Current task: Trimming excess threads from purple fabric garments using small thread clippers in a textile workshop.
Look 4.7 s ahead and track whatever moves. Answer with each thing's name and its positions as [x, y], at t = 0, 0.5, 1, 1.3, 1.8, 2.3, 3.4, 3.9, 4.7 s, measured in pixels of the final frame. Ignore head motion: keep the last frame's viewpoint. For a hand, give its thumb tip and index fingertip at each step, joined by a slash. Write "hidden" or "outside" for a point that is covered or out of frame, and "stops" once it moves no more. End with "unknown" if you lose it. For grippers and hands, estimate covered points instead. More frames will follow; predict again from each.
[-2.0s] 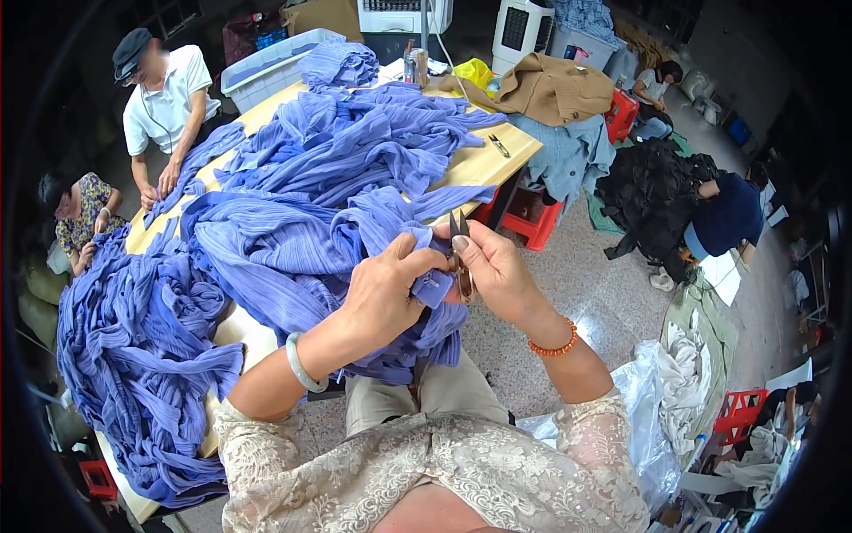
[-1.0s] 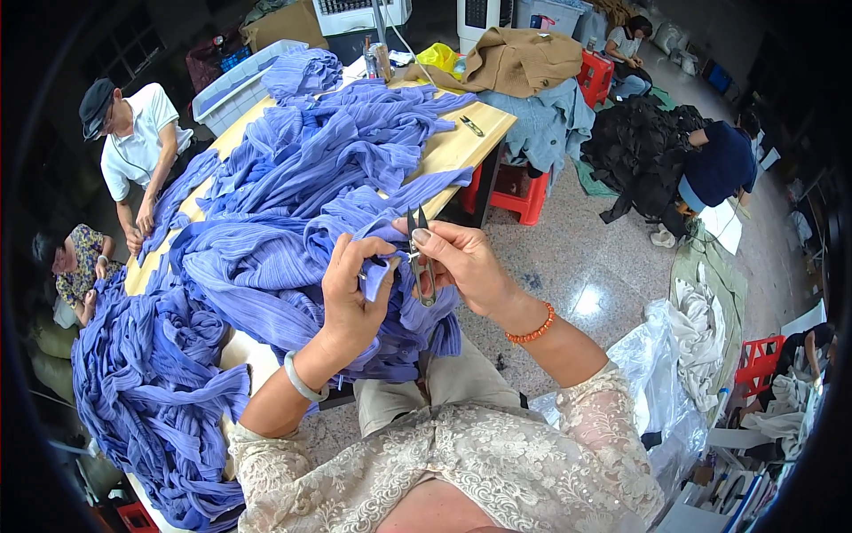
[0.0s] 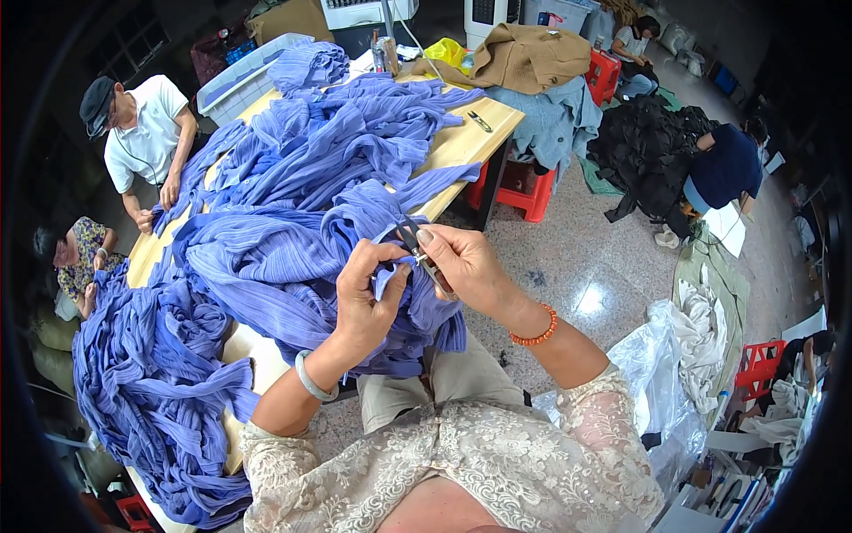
small thread clippers: [423, 259] [410, 249] [407, 252] [453, 242] [538, 200] [445, 143] [291, 216] [281, 182] [300, 188]
purple ribbed garment: [397, 273] [395, 275] [397, 276] [397, 273] [448, 259] [302, 162] [297, 265] [292, 268] [283, 263]
loose heap of purple garments: [339, 140] [339, 140] [339, 140] [339, 140] [339, 140] [339, 140] [334, 156] [331, 158] [310, 149]
left hand: [403, 269]/[402, 260] [396, 261]/[392, 251] [396, 277]/[398, 262] [399, 269]/[399, 245] [457, 213]/[467, 192] unknown
right hand: [425, 232]/[405, 242] [424, 272]/[408, 238] [436, 269]/[419, 250] [458, 235]/[443, 216] [553, 190]/[523, 169] [432, 154]/[414, 183] [306, 226]/[274, 196] [286, 188]/[273, 165] [275, 132]/[263, 106]

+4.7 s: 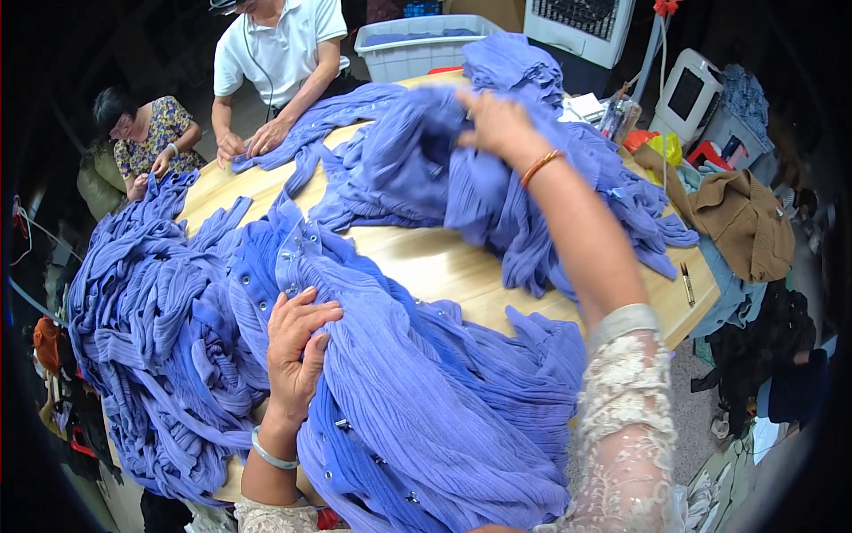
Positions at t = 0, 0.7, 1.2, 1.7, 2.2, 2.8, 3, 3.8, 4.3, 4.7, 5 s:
small thread clippers: [466, 253] [488, 277] [578, 125] [581, 143] [427, 203] [457, 226] [506, 320] [639, 435] [510, 430] [628, 352] [651, 342]
purple ribbed garment: [406, 386] [416, 376] [412, 384] [419, 378] [423, 374] [418, 384] [423, 385] [449, 383] [431, 314] [526, 261] [555, 256]
stack of purple buttoned garments: [386, 406] [392, 393] [382, 409] [389, 404] [385, 394] [397, 405] [400, 405] [416, 411] [412, 377] [488, 329] [506, 319]
loose heap of purple garments: [479, 173] [503, 182] [497, 156] [478, 165] [481, 159] [491, 156] stops
left hand: [331, 334]/[340, 317] [326, 330]/[334, 317] [328, 329]/[338, 314] [333, 330]/[342, 312] [338, 329]/[345, 311] [334, 325]/[342, 309] [329, 321]/[336, 305] [304, 411]/[271, 371] [464, 472]/[433, 420] [590, 423]/[533, 389] [620, 411]/[563, 383]
right hand: [462, 143]/[460, 95] [505, 254]/[471, 235] [588, 109]/[581, 105] [597, 139]/[584, 125] [440, 188]/[433, 180] [453, 219]/[446, 199] [498, 327]/[487, 305] [620, 448]/[633, 407] [459, 456]/[486, 377] [599, 397]/[609, 321] [623, 378]/[636, 309]

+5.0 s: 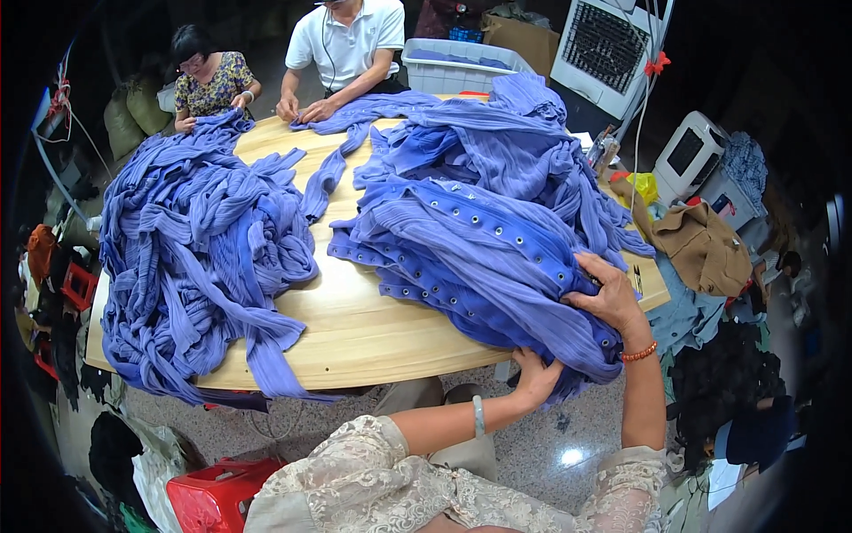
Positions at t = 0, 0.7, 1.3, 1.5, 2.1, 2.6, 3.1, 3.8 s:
small thread clippers: [587, 277] hidden hidden hidden hidden [640, 314] [471, 370] [548, 412]
purple ribbed garment: [526, 220] [543, 207] [556, 229] [549, 240] [530, 218] stops
stack of purple buttoned garments: [486, 264] [498, 255] [495, 265] [498, 276] [497, 264] [493, 256] stops
purple ribbed garment: hidden hidden hidden hidden [249, 240] [251, 254] [255, 269] [331, 340]
left hand: [568, 351]/[523, 329] [557, 335]/[528, 308] [480, 203]/[475, 201] [476, 227]/[461, 222] [472, 204]/[463, 188] [267, 240]/[240, 229] [321, 289]/[311, 292] [297, 335]/[266, 272]
right hand: [566, 300]/[577, 254] [569, 283]/[580, 241] [552, 297]/[566, 252] [555, 314]/[570, 271] [562, 291]/[577, 245] [627, 307]/[634, 282] [447, 369]/[446, 356] [502, 416]/[513, 397]

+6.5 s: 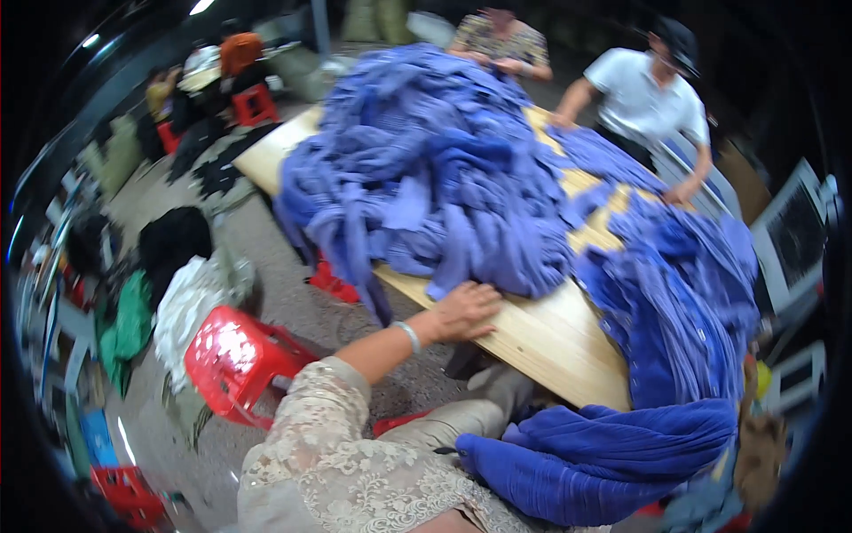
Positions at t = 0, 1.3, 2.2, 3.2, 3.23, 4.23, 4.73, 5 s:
purple ribbed garment: [599, 460] hidden hidden [513, 345] [517, 347] [519, 357] [460, 359] [437, 320]
left hand: [509, 333]/[517, 309] [540, 325]/[533, 318] [446, 418]/[444, 390] [464, 425]/[452, 390] [465, 425]/[451, 390] [423, 433]/[400, 401] [397, 422]/[378, 403] [326, 328]/[314, 325]
right hand: [723, 477]/[731, 472] [570, 296]/[591, 287] [550, 267]/[558, 259] [566, 272]/[578, 263] [568, 272]/[580, 263] [572, 282]/[583, 280] [492, 331]/[491, 317] [446, 299]/[445, 283]

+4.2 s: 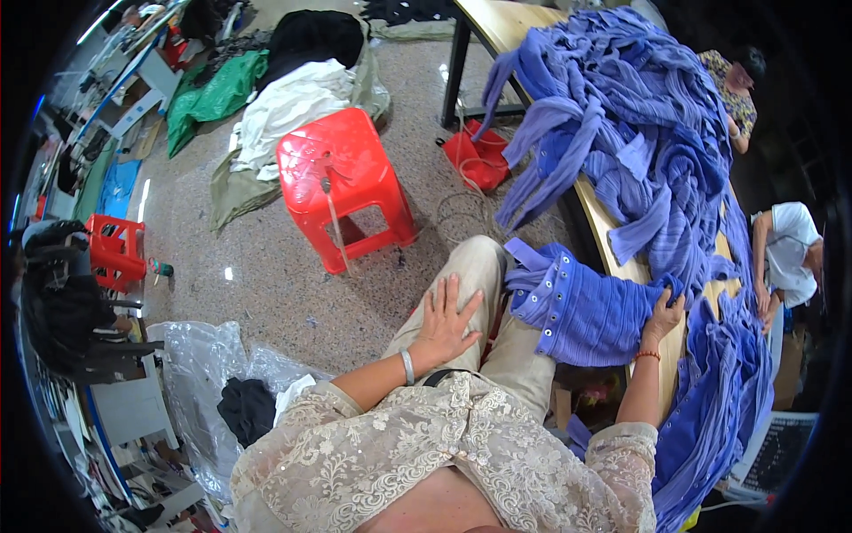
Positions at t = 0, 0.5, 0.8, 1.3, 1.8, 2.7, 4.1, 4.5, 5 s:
small thread clippers: hidden hidden hidden hidden hidden hidden [770, 211] [724, 393] [571, 395]
purple ribbed garment: [586, 313] [576, 286] [570, 235] [514, 137] [499, 96] [509, 108] [616, 232] [586, 326] [513, 329]
left hand: [476, 334]/[480, 291] [449, 307]/[438, 277] [425, 172]/[410, 162] [382, 133]/[356, 120] [383, 139]/[362, 125] [382, 139]/[363, 124] [505, 251]/[513, 258] [413, 214]/[418, 218] [392, 301]/[392, 287]
right hand: [669, 286]/[673, 291] [620, 283]/[622, 270] [591, 225]/[592, 210] [582, 145]/[578, 140] [576, 95]/[581, 100] [571, 105]/[578, 104] [742, 198]/[737, 180] [703, 378]/[705, 365] [559, 396]/[549, 390]

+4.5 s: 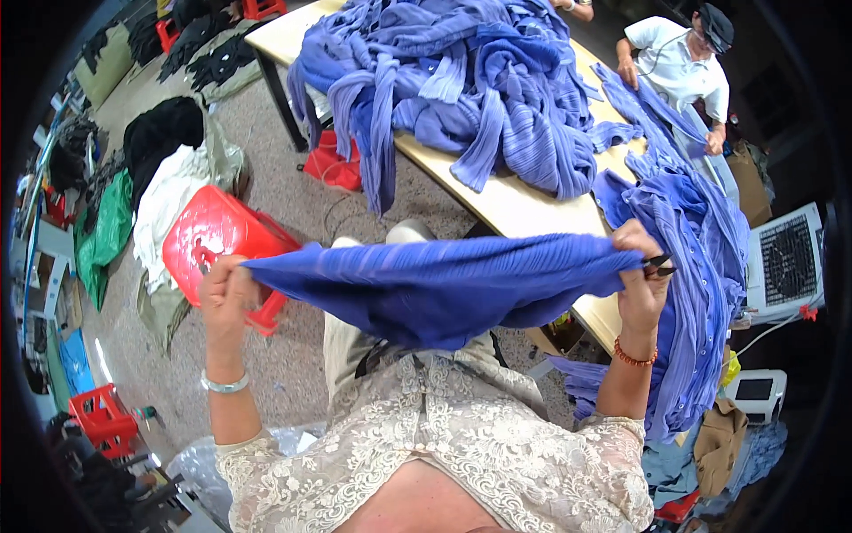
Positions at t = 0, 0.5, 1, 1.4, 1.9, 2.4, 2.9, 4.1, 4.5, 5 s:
small thread clippers: [655, 266] [499, 341] [487, 315] [471, 313] [439, 287] [398, 261] [427, 261] [454, 289] stops
purple ribbed garment: [439, 282] [407, 311] [419, 311] [415, 315] [389, 307] [398, 300] [411, 293] [440, 289] stops
left hand: [241, 272]/[249, 273] [298, 341]/[293, 330] [336, 283]/[332, 273] [362, 280]/[373, 281] [329, 279]/[344, 281] [349, 289]/[353, 290] [367, 293]/[373, 292] [405, 279]/[416, 277] [409, 281]/[419, 278] [414, 284]/[423, 286]
right hand: [617, 264]/[611, 249] [486, 349]/[475, 347] [477, 313]/[467, 316] [455, 312]/[448, 312] [423, 290]/[416, 286] [381, 275]/[375, 250] [409, 276]/[403, 282] [451, 293]/[450, 264] [443, 300]/[442, 268] [449, 298]/[450, 268]

